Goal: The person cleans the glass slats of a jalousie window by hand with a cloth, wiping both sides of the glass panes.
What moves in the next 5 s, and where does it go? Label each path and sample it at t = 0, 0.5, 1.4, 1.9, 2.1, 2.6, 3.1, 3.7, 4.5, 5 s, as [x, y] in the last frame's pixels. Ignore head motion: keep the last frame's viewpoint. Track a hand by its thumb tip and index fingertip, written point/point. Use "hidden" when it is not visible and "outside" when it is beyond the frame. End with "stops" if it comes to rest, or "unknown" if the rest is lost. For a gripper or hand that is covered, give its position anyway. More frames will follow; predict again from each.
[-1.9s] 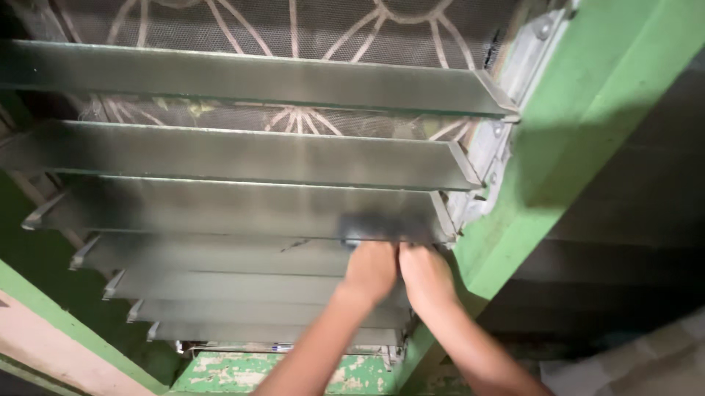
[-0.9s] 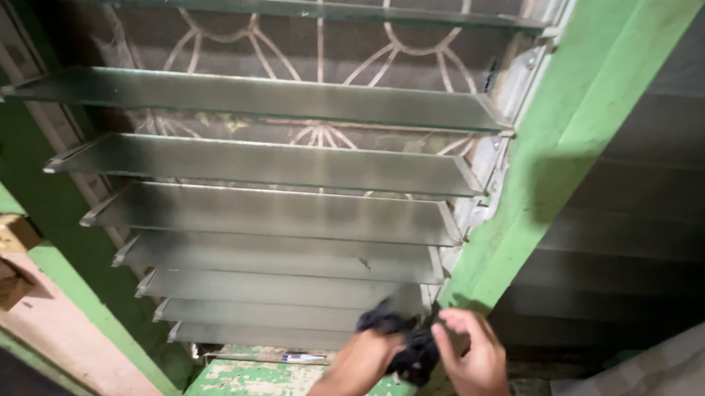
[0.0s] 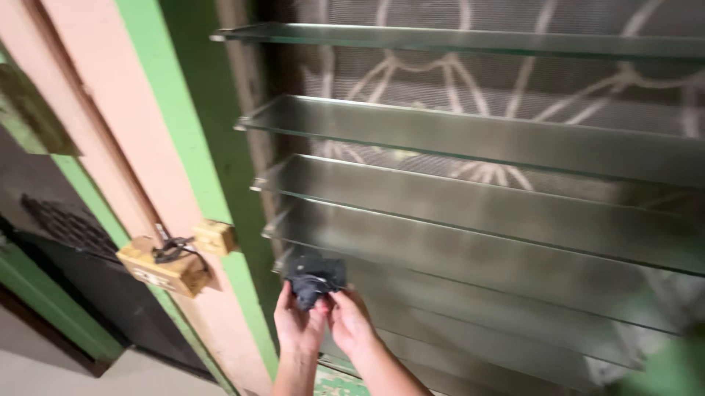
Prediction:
dark navy cloth: [315, 279] [379, 280] [347, 260] [321, 270] [341, 260] [304, 286] [466, 326] [340, 269] [438, 289] [489, 302]
left hand: [286, 282]/[304, 278] [351, 271]/[364, 266] [327, 250]/[341, 248] [300, 276]/[306, 267] [329, 256]/[334, 258] [287, 291]/[294, 285] [433, 321]/[440, 309] [321, 270]/[326, 266] [422, 288]/[423, 285] [467, 300]/[470, 297]
right hand: [332, 291]/[331, 292] [388, 278]/[384, 275] [357, 260]/[355, 255] [337, 279]/[332, 275] [350, 275]/[346, 267] [330, 288]/[317, 292] [493, 352]/[481, 345] [355, 275]/[349, 275] [450, 322]/[458, 318] [501, 335]/[501, 328]

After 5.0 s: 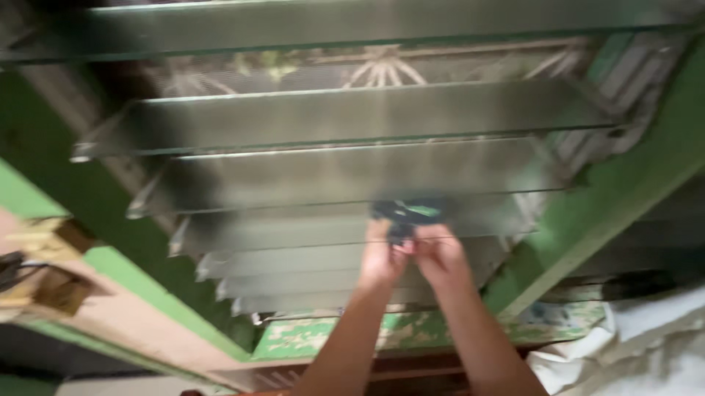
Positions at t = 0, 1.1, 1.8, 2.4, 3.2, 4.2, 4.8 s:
dark navy cloth: [405, 215] [437, 218] [466, 215] [466, 216] [296, 246] [417, 215] [475, 225]
left hand: [386, 219]/[388, 215] [411, 214]/[413, 213] [439, 214]/[440, 210] [448, 213]/[447, 207] [271, 260]/[268, 240] [392, 213]/[392, 210] [451, 225]/[452, 212]
right hand: [421, 241]/[419, 235] [456, 228]/[457, 228] [472, 244]/[471, 231] [491, 237]/[483, 230] [328, 246]/[315, 242] [441, 225]/[435, 220] [504, 239]/[504, 249]

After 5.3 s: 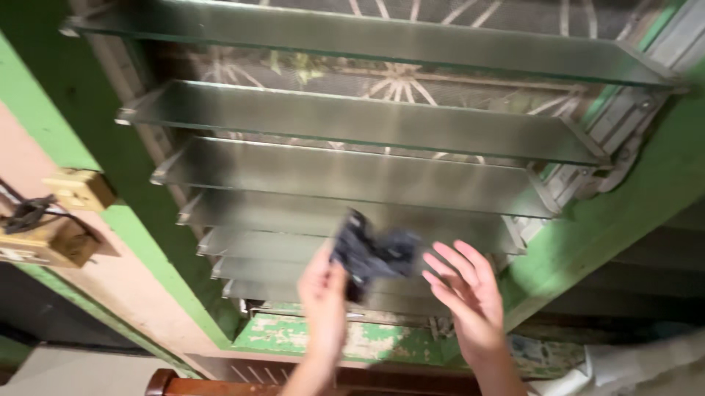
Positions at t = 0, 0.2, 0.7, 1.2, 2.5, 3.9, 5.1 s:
dark navy cloth: [372, 253] [280, 229] [310, 212] [470, 231] [251, 241] [298, 247] [305, 250]
left hand: [345, 262]/[348, 237] [267, 224]/[264, 197] [324, 228]/[323, 216] [479, 244]/[478, 218] [263, 237]/[260, 230] [318, 252]/[308, 230] [313, 245]/[295, 234]
right hand: [438, 293]/[450, 252] [356, 261]/[349, 232] [346, 233]/[334, 215] [494, 258]/[494, 228] [268, 252]/[263, 231] [316, 254]/[315, 236] [316, 246]/[308, 233]

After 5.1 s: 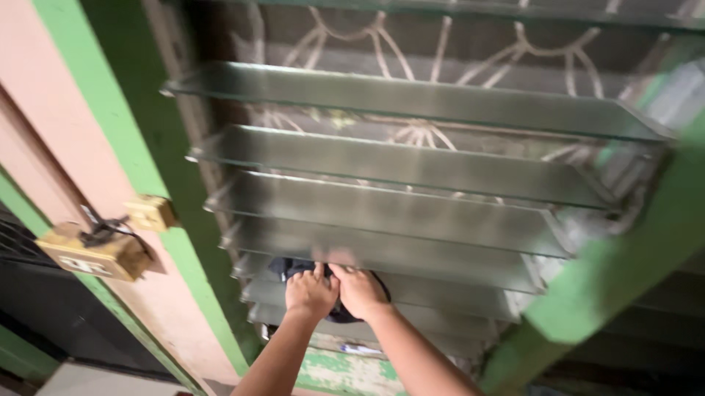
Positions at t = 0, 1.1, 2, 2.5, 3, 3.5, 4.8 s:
dark navy cloth: [328, 282] [299, 276] [401, 301] [399, 290] [452, 272] [473, 295] [362, 280]
left hand: [336, 278]/[319, 266] [292, 253]/[281, 238] [412, 291]/[407, 269] [418, 288]/[408, 265] [462, 265]/[449, 240] [471, 275]/[463, 268] [373, 257]/[372, 240]
right hand: [339, 278]/[332, 265] [292, 256]/[289, 244] [428, 307]/[422, 285] [426, 301]/[423, 276] [477, 272]/[462, 254] [481, 270]/[472, 254] [382, 271]/[375, 256]

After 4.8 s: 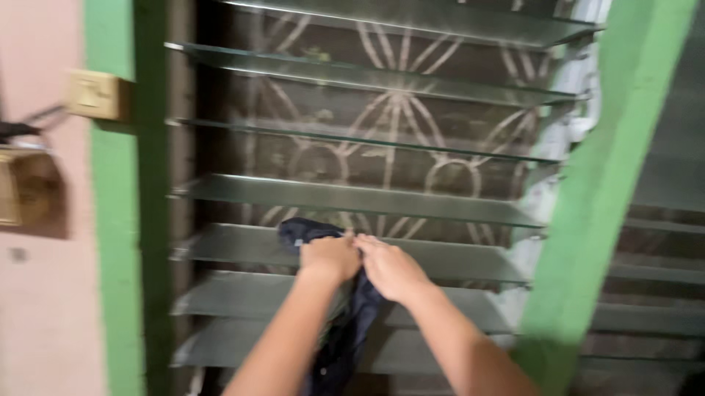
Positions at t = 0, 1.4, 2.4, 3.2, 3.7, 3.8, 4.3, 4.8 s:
dark navy cloth: [342, 280] [274, 274] [246, 265] [345, 258] [391, 259] [402, 264] [415, 262] [458, 261]
left hand: [354, 246]/[349, 236] [223, 277]/[226, 254] [210, 262]/[213, 246] [309, 259]/[309, 242] [355, 258]/[356, 246] [363, 263]/[362, 250] [376, 260]/[378, 248] [419, 253]/[425, 246]
right hand: [367, 256]/[356, 243] [329, 281]/[290, 262] [302, 263]/[280, 247] [397, 262]/[381, 241] [443, 261]/[429, 244] [453, 269]/[437, 249] [468, 270]/[454, 251] [504, 266]/[490, 247]

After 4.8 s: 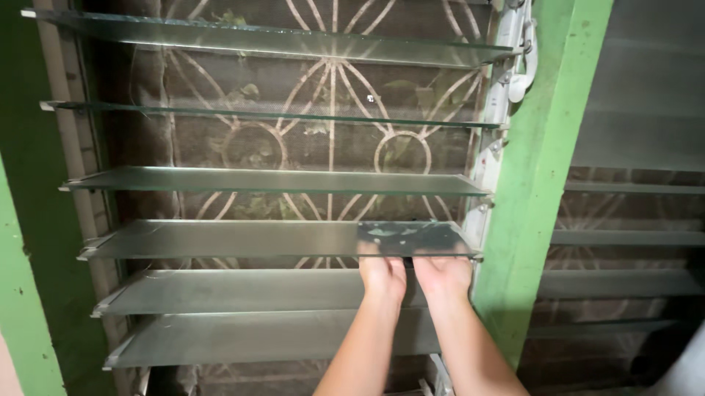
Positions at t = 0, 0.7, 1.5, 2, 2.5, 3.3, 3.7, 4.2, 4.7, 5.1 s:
dark navy cloth: [412, 240] [417, 275] [184, 275] [363, 275] [438, 302] [400, 273] [216, 270] [166, 292] [187, 278] [314, 274]
left hand: [370, 234]/[376, 226] [424, 274]/[420, 270] [161, 296]/[164, 273] [359, 306]/[350, 270] [433, 323]/[429, 289] [393, 301]/[385, 263] [210, 289]/[205, 264] [153, 324]/[152, 291] [184, 291]/[177, 264] [314, 287]/[302, 262]
right hand: [460, 241]/[446, 222] [424, 294]/[423, 277] [177, 298]/[178, 268] [374, 302]/[370, 277] [454, 330]/[445, 297] [404, 299]/[399, 267] [215, 287]/[226, 264] [180, 321]/[169, 290] [192, 292]/[202, 268] [318, 288]/[325, 267]

